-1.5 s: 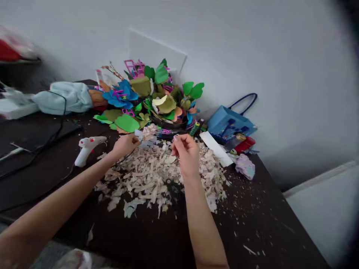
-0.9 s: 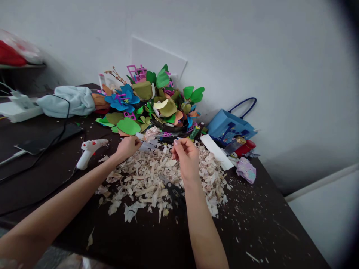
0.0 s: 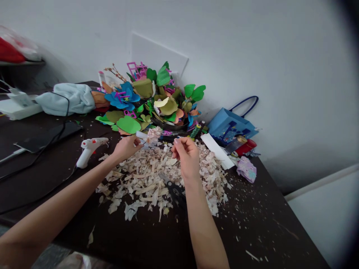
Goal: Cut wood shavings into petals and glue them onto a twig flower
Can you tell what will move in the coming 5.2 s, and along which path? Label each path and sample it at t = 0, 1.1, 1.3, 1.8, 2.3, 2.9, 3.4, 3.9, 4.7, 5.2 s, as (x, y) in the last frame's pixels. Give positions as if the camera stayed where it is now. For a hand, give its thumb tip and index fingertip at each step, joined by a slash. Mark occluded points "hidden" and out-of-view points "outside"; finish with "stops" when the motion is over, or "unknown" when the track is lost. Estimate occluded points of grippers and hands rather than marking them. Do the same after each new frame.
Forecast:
left hand: (142, 146)/(139, 146) (164, 176)/(156, 179) (162, 173)/(162, 177) (161, 176)/(167, 177) (159, 185)/(165, 184) (159, 176)/(158, 180) (161, 178)/(163, 179) (162, 180)/(166, 181) (160, 178)/(163, 180) (164, 188)/(162, 191)
right hand: (176, 139)/(176, 146) (164, 177)/(161, 179) (168, 178)/(163, 178) (169, 179)/(165, 181) (168, 183)/(163, 187) (167, 184)/(165, 189) (171, 178)/(167, 185) (169, 181)/(167, 188) (168, 182)/(170, 192) (167, 183)/(170, 195)

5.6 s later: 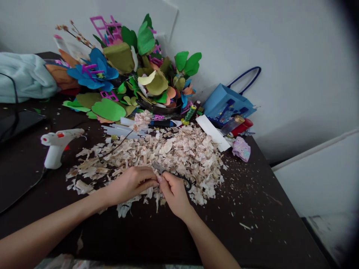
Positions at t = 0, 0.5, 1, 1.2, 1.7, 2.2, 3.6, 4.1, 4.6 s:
left hand: (157, 181)/(157, 186) (157, 181)/(158, 184) (156, 177)/(159, 181) (154, 177)/(159, 178) (154, 173)/(159, 173) (155, 179)/(157, 180) (152, 172)/(152, 172) stops
right hand: (160, 177)/(165, 190) (161, 176)/(164, 190) (161, 176)/(163, 189) (161, 176)/(162, 188) (163, 172)/(162, 178) (160, 180)/(158, 183) (191, 168)/(189, 171) (185, 173)/(184, 176) (199, 162)/(195, 164)

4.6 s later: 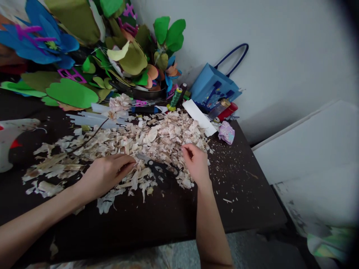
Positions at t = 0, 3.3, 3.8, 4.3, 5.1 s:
pale wood shaving petal: hidden hidden hidden (199, 144) (179, 148)
left hand: (132, 164)/(135, 165) (136, 167)/(137, 165) (135, 168)/(137, 165) (136, 168)/(138, 165) (141, 170)/(142, 169)
right hand: (184, 149)/(180, 151) (197, 150)/(196, 143) (198, 147)/(198, 143) (204, 148)/(200, 143) (176, 151)/(178, 151)

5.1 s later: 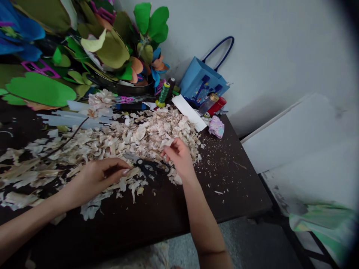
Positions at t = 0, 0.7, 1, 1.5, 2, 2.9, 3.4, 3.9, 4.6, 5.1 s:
pale wood shaving petal: (168, 144) (129, 166) (129, 166) (130, 167) (129, 166) (127, 166) stops
right hand: (164, 148)/(167, 148) (131, 164)/(136, 170) (133, 163)/(136, 169) (132, 163)/(136, 171) (129, 167)/(135, 170) (127, 171)/(134, 173) (127, 171)/(134, 170) (131, 170)/(135, 171) (134, 169)/(135, 169) (133, 166)/(136, 166)

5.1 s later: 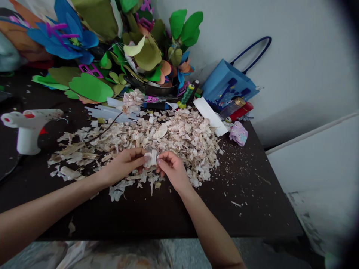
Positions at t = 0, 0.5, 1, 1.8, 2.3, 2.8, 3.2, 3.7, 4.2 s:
black-handled scissors: hidden hidden (162, 161) (173, 161) (165, 145) (151, 156) (146, 161) stops
pale wood shaving petal: (151, 158) (149, 156) (141, 144) (133, 134) (136, 130) (128, 128) (127, 131) (128, 133) (129, 134)
left hand: (154, 158)/(150, 162) (153, 159)/(148, 161) (143, 145)/(140, 148) (135, 135)/(131, 139) (139, 131)/(133, 136) (133, 132)/(128, 134) (131, 131)/(125, 137) (132, 134)/(129, 137) (133, 137)/(130, 136)
right hand: (156, 160)/(158, 161) (159, 158)/(159, 160) (172, 162)/(174, 161) (182, 176)/(184, 174) (155, 166)/(159, 159) (145, 180)/(150, 179) (140, 186)/(147, 183) stops

